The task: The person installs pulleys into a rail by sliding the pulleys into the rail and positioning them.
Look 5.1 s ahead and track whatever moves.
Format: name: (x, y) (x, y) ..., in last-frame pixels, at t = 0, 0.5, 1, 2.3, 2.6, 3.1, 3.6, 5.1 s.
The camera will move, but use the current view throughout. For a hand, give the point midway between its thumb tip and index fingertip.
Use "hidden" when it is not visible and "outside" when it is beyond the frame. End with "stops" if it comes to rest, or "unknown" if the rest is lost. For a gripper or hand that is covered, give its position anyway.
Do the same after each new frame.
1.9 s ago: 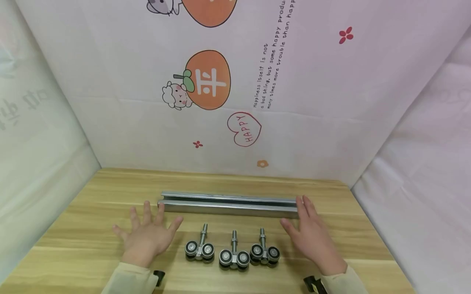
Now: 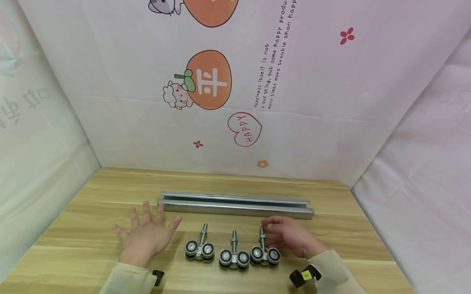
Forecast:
metal four-wheel pulley with bolt: (264, 250) (264, 250) (264, 250) (269, 249) (270, 247) (270, 241) (270, 242) (292, 238)
right hand: (269, 225) (270, 225) (269, 227) (272, 225) (274, 222) (276, 222) (275, 234) (299, 228)

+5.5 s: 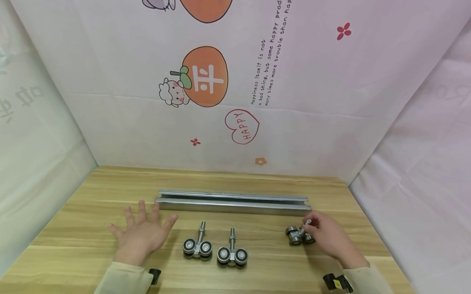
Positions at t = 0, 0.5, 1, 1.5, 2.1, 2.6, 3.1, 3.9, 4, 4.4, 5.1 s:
metal four-wheel pulley with bolt: (300, 234) (314, 230) (326, 223) (329, 217) (327, 210) (323, 208) (319, 207) (317, 206) (317, 206) (313, 204) (308, 202)
right hand: (308, 224) (323, 220) (337, 213) (340, 207) (338, 200) (334, 199) (330, 197) (324, 197) (324, 198) (319, 197) (313, 196)

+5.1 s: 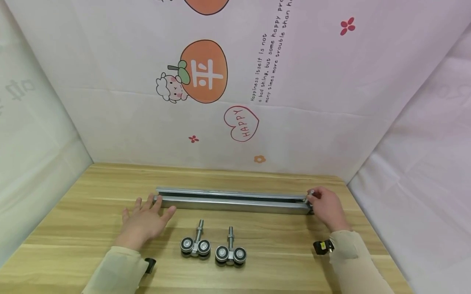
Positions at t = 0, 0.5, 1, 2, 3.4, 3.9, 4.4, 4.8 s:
metal four-wheel pulley with bolt: (307, 201) (297, 199) (280, 197) (247, 196) (209, 192) (198, 191) (189, 190) (184, 189)
right hand: (313, 195) (303, 194) (284, 193) (251, 192) (212, 191) (202, 191) (192, 190) (187, 189)

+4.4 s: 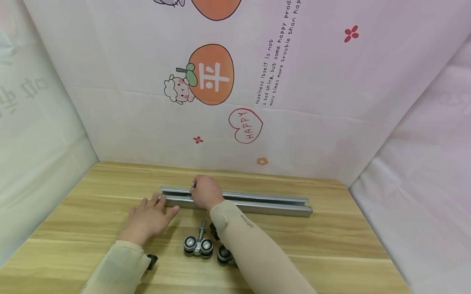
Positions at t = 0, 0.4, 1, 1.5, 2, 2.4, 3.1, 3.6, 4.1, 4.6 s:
metal four-wheel pulley with bolt: (194, 189) (188, 189) (183, 188) (182, 188) (182, 192) (182, 192) (183, 191) (181, 192) (175, 192) (171, 191)
right hand: (196, 190) (192, 189) (185, 188) (184, 186) (234, 187) (256, 208) (261, 220) (266, 219) (272, 220) unknown

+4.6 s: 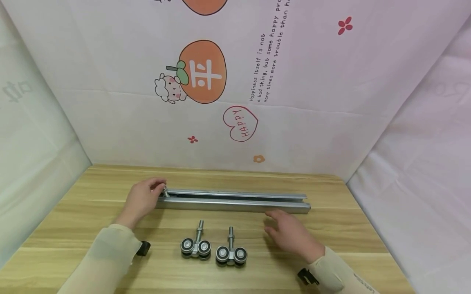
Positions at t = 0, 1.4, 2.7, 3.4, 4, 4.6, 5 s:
metal four-wheel pulley with bolt: (231, 250) (231, 249) (238, 238) (237, 240) (246, 235) (254, 233) (261, 233)
left hand: (169, 182) (166, 193) stops

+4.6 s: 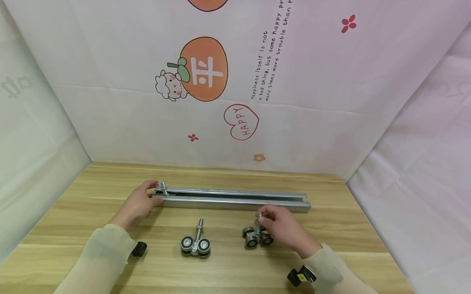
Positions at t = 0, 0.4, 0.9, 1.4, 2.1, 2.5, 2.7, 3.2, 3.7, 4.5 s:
metal four-wheel pulley with bolt: (258, 234) (265, 234) (277, 234) (284, 232) (300, 228) (309, 225) (314, 224) (323, 221) (330, 215) (323, 205)
right hand: (262, 218) (272, 223) (286, 222) (293, 223) (310, 218) (319, 216) (324, 214) (335, 212) (341, 205) (332, 194)

